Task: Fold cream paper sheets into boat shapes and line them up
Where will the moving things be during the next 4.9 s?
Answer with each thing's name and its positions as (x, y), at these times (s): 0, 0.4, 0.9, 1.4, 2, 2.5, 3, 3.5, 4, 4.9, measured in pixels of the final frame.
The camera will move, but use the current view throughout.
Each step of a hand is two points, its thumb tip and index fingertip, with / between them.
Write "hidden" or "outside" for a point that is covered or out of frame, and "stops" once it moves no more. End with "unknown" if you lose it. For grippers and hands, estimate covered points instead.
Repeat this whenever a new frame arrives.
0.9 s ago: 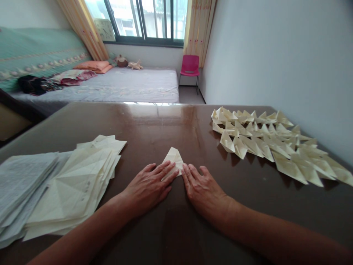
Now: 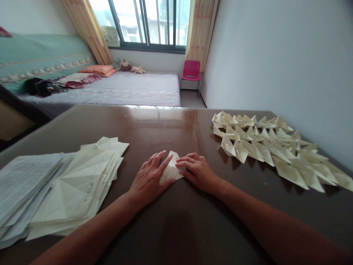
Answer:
folded cream paper: (172, 168) (171, 171) (176, 191) (174, 174) (175, 173) (174, 173) (175, 174) (178, 170) (178, 171) (176, 176)
left hand: (173, 179)/(173, 157) (167, 169)/(173, 161) (169, 182)/(177, 176) (166, 170)/(174, 161) (168, 184)/(172, 178) (167, 179)/(166, 184) (166, 171)/(166, 170) (172, 185)/(180, 175) (169, 184)/(175, 177) (169, 176)/(174, 158)
right hand: (180, 172)/(176, 164) (182, 172)/(178, 167) (182, 177)/(180, 179) (181, 178)/(179, 169) (181, 185)/(176, 168) (184, 174)/(182, 176) (183, 166)/(185, 167) (183, 165)/(185, 166) (192, 183)/(184, 171) (183, 177)/(182, 169)

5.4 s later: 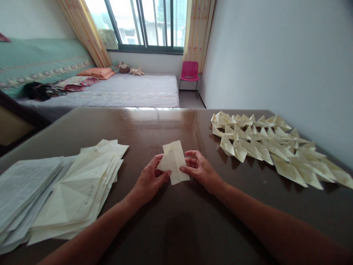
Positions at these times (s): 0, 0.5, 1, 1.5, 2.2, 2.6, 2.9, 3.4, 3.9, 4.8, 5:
folded cream paper: (174, 162) (177, 168) (178, 165) (179, 166) (180, 163) (180, 165) (180, 165) (177, 173) (180, 173) (178, 175) (175, 177)
left hand: (171, 171)/(169, 158) (170, 177)/(175, 174) (168, 170)/(167, 174) (169, 167)/(171, 165) (173, 180)/(180, 171) (164, 178)/(171, 173) (166, 176)/(168, 176) (176, 180)/(176, 176) (176, 182)/(173, 184) (175, 180)/(173, 182) (175, 178)/(175, 166)
right hand: (181, 168)/(184, 157) (186, 170)/(185, 170) (191, 166)/(190, 168) (191, 165)/(190, 163) (188, 178)/(183, 171) (199, 176)/(196, 177) (189, 167)/(192, 160) (185, 171)/(184, 170) (188, 172)/(185, 169) (187, 172)/(185, 172) (184, 169)/(186, 170)

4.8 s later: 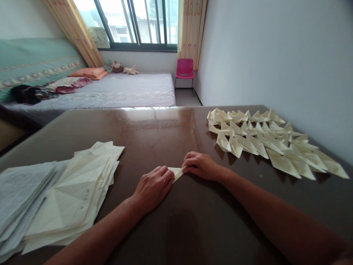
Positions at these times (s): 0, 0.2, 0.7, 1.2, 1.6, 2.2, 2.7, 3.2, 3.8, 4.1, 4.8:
folded cream paper: (176, 174) (173, 176) (172, 187) (174, 189) (173, 191) (177, 159) (176, 174) stops
left hand: (173, 179)/(171, 181) (172, 177)/(172, 165) (175, 182)/(170, 176) (176, 189)/(167, 178) (174, 185)/(170, 183) (172, 179)/(181, 168) (173, 182)/(180, 178) (172, 182)/(175, 182) (173, 182)/(185, 172) (173, 182)/(179, 174) (171, 180)/(180, 171)
right hand: (184, 170)/(183, 170) (182, 168)/(183, 168) (182, 169)/(181, 170) (180, 176)/(179, 172) (182, 177)/(182, 176) (188, 162)/(185, 155) (182, 174)/(177, 172) (186, 162)/(183, 162) (183, 168)/(183, 161) (183, 169)/(182, 163) (185, 164)/(176, 160)

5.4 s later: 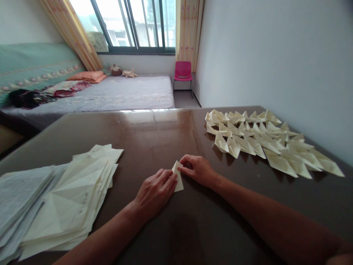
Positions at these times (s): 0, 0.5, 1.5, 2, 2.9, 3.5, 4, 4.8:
folded cream paper: (177, 177) (176, 177) (176, 176) (176, 177) (175, 170) (176, 174) (176, 178) (176, 178)
left hand: (175, 183)/(177, 178) (175, 182)/(176, 178) (175, 182)/(178, 176) (175, 187)/(179, 174) (174, 181)/(178, 172) (172, 182)/(179, 172) (172, 184)/(180, 174) (172, 185)/(173, 185)

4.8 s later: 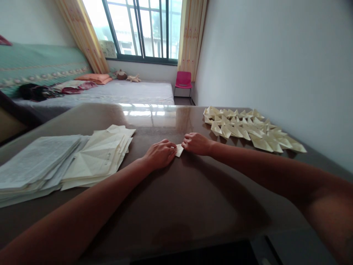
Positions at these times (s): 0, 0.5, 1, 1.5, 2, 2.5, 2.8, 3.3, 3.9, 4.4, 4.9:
folded cream paper: (179, 150) (179, 150) (177, 150) (175, 152) (171, 148) (175, 155) (174, 154) (175, 160) (178, 160) (181, 159) (181, 158)
left hand: (176, 153)/(176, 155) (176, 154)/(176, 155) (168, 155)/(168, 159) (169, 152)/(167, 155) (173, 147)/(170, 152) (173, 156)/(173, 154) (173, 155)/(169, 152) (169, 154)/(170, 151) (168, 159)/(173, 159) (173, 164)/(178, 164) (173, 163)/(178, 161)
right hand: (185, 147)/(186, 148) (186, 148)/(185, 149) (189, 146)/(186, 148) (182, 153)/(184, 151) (177, 158)/(178, 156) (176, 156)/(171, 144) (177, 154)/(171, 150) (178, 154)/(174, 146) (184, 158)/(180, 154) (192, 159)/(184, 159) (186, 154)/(174, 154)

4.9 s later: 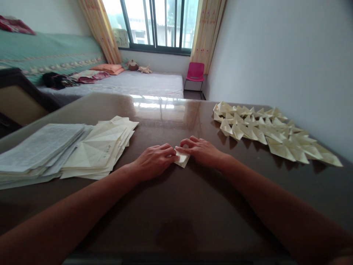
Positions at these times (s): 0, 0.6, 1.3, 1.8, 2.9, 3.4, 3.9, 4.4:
folded cream paper: (183, 158) (183, 158) (180, 157) (180, 157) (179, 156) (179, 157) (180, 162) (180, 150)
left hand: (174, 162)/(179, 160) (176, 166)/(182, 164) (174, 161)/(174, 163) (173, 157)/(172, 157) (164, 161)/(174, 158) (169, 158)/(167, 162) (171, 160)/(168, 163) (172, 153)/(173, 144)
right hand: (189, 154)/(175, 152) (187, 154)/(175, 150) (187, 164)/(182, 159) (184, 151)/(185, 155) (190, 163)/(190, 164) (182, 154)/(186, 152) (183, 158)/(186, 156) (183, 151)/(176, 144)

